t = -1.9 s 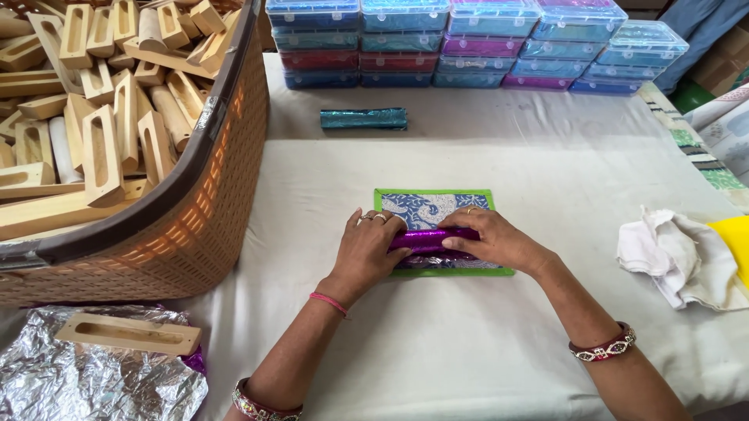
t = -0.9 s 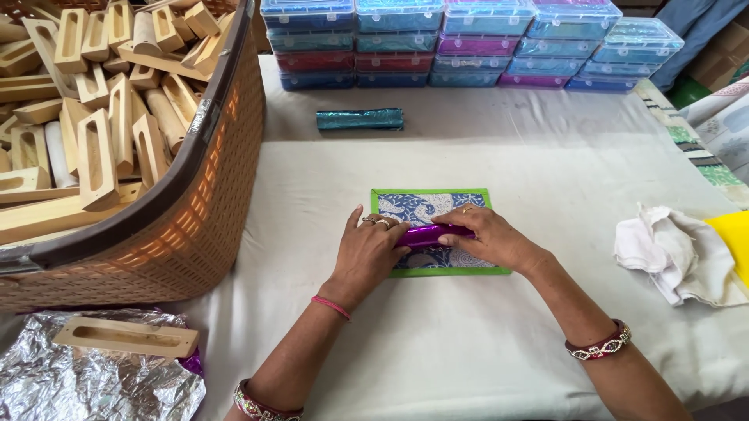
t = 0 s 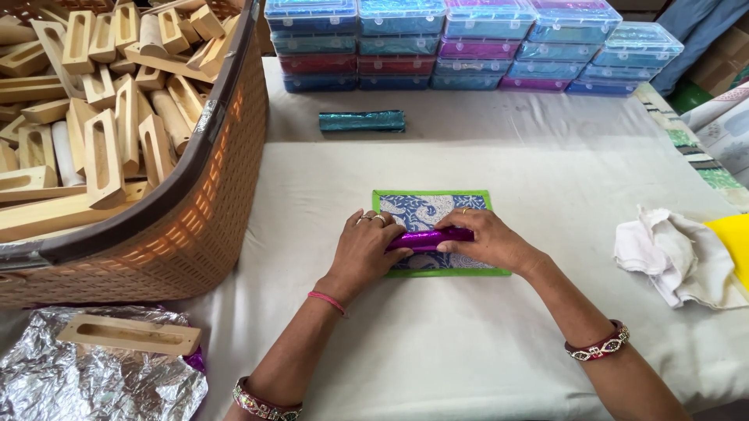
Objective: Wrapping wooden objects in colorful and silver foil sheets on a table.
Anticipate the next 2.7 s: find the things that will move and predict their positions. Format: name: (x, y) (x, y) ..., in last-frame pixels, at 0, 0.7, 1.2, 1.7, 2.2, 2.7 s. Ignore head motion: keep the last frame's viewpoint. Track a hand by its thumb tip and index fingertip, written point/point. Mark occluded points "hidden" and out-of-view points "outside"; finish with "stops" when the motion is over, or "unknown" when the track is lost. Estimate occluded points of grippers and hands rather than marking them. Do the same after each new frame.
left hand: (409, 253)/(401, 236) (400, 253)/(398, 228) (401, 249)/(392, 226) (400, 255)/(395, 230) (399, 253)/(394, 227) (388, 246)/(377, 211)
right hand: (438, 252)/(436, 230) (436, 253)/(439, 226) (438, 249)/(441, 225) (443, 258)/(443, 230) (450, 234)/(449, 214) (442, 240)/(441, 216)

